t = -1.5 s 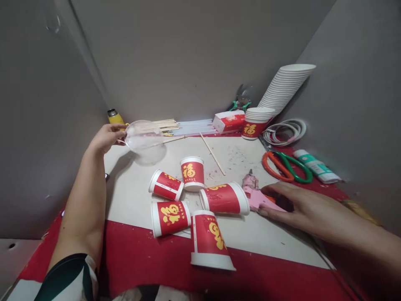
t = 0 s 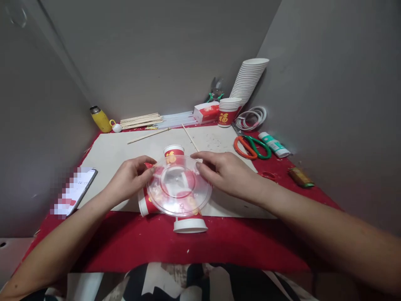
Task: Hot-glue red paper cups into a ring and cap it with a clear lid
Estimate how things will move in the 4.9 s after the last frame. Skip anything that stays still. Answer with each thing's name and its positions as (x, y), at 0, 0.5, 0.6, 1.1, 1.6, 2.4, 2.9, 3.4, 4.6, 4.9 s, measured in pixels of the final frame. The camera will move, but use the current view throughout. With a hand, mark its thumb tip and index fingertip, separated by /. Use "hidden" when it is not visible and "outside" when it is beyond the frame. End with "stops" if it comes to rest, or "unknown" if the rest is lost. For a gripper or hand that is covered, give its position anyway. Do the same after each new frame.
left hand: (155, 170)/(157, 169) (156, 170)/(158, 169) (156, 170)/(158, 169) (156, 169)/(159, 166) (157, 169)/(158, 166) (172, 201)/(166, 163) (172, 199)/(168, 162) (182, 152)/(178, 135) (170, 163)/(169, 141) (160, 213)/(166, 176)
right hand: (200, 164)/(189, 158) (197, 162)/(190, 157) (197, 162)/(190, 157) (199, 161)/(193, 158) (205, 169)/(198, 165) (190, 195)/(182, 167) (199, 210)/(192, 180) (198, 221)/(197, 214) (207, 226)/(204, 197) (197, 202)/(188, 173)

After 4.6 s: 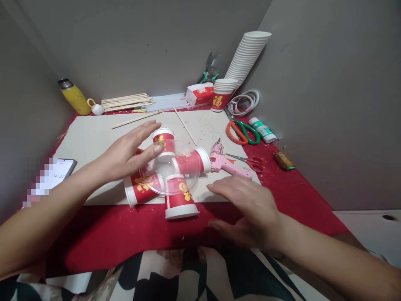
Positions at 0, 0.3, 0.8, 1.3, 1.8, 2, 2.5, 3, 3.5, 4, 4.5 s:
left hand: (164, 149)/(161, 125) (153, 206)/(159, 165) (156, 207)/(157, 172) (140, 188)/(144, 156) (149, 207)/(157, 175) (142, 197)/(149, 166) (121, 157)/(122, 142) (106, 160)/(115, 158) (118, 170)/(122, 170) (133, 165)/(138, 162) (122, 153)/(125, 146)
right hand: (205, 215)/(202, 186) (193, 191)/(183, 161) (189, 189)/(182, 167) (175, 179)/(167, 154) (169, 179)/(162, 156) (175, 188)/(164, 159) (181, 226)/(167, 189) (196, 148)/(191, 141) (176, 149)/(188, 158) (176, 145)/(189, 156) (177, 137)/(189, 151)

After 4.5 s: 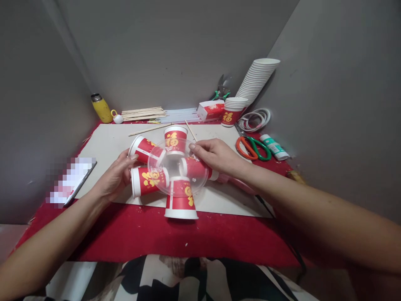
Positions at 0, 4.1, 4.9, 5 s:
clear round plastic lid: (178, 166) (173, 157) (177, 162) (177, 162)
ring of red paper cups: (174, 168) (168, 158) (172, 163) (172, 162)
left hand: (140, 156)/(142, 150) (143, 168)/(151, 162) (146, 172)/(155, 165) (145, 172)/(154, 165)
right hand: (188, 146)/(198, 160) (216, 134)/(217, 107) (199, 136)/(191, 131) (202, 132)/(194, 129)

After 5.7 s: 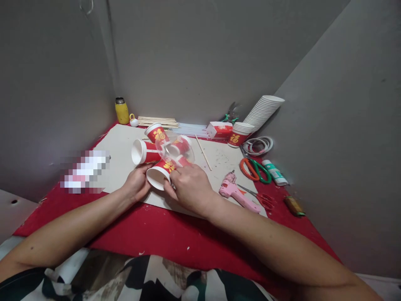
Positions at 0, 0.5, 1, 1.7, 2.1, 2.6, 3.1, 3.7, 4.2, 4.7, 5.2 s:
clear round plastic lid: (177, 150) (181, 155) (178, 150) (180, 154) (177, 155) (181, 165) (173, 169) (174, 171) (176, 171) (174, 172) (177, 166)
ring of red paper cups: (170, 158) (174, 161) (172, 157) (175, 156) (173, 157) (177, 168) (170, 172) (172, 172) (172, 172) (172, 172) (173, 167)
pink hot glue gun: (236, 192) (236, 192) (236, 192) (236, 192) (236, 192) (236, 192) (236, 192) (236, 192) (236, 192) (236, 192) (230, 183)
left hand: (156, 166)/(158, 161) (158, 170)/(163, 167) (153, 165)/(159, 160) (155, 167)/(160, 158) (155, 168)/(160, 159) (159, 171)/(164, 167) (123, 164)/(124, 168) (179, 163)/(180, 153) (191, 167)/(197, 162) (189, 170)/(195, 164) (183, 161)/(192, 150)
right hand: (165, 179)/(173, 180) (163, 184)/(171, 187) (236, 129)/(230, 131) (205, 155)/(208, 169) (202, 155)/(202, 168) (200, 168)/(196, 157) (178, 173)/(171, 160) (198, 172)/(194, 164) (196, 198)/(200, 203) (198, 196)/(198, 197) (237, 190)/(243, 193)

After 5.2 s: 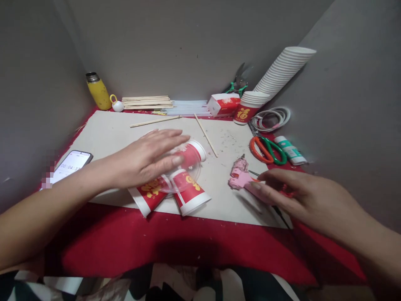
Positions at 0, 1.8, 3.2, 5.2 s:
pink hot glue gun: (249, 182) (258, 213) (265, 190) (259, 145)
left hand: (182, 162)/(193, 141) (162, 189)/(172, 181) (161, 193)/(179, 186) (183, 144)/(188, 134)
right hand: (252, 185)/(257, 185) (238, 224)/(250, 226) (232, 198)/(219, 190) (235, 155)/(232, 168)

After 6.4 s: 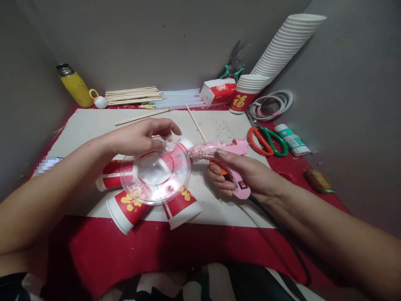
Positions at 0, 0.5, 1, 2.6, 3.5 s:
pink hot glue gun: (227, 159) (225, 152) (229, 155) hidden (164, 116)
left hand: (162, 150)/(179, 140) (160, 150)/(179, 139) (170, 154)/(180, 141) (137, 158)/(134, 149) (137, 161)/(136, 147)
right hand: (214, 150)/(221, 175) (212, 143)/(223, 167) (219, 145)/(235, 171) unknown

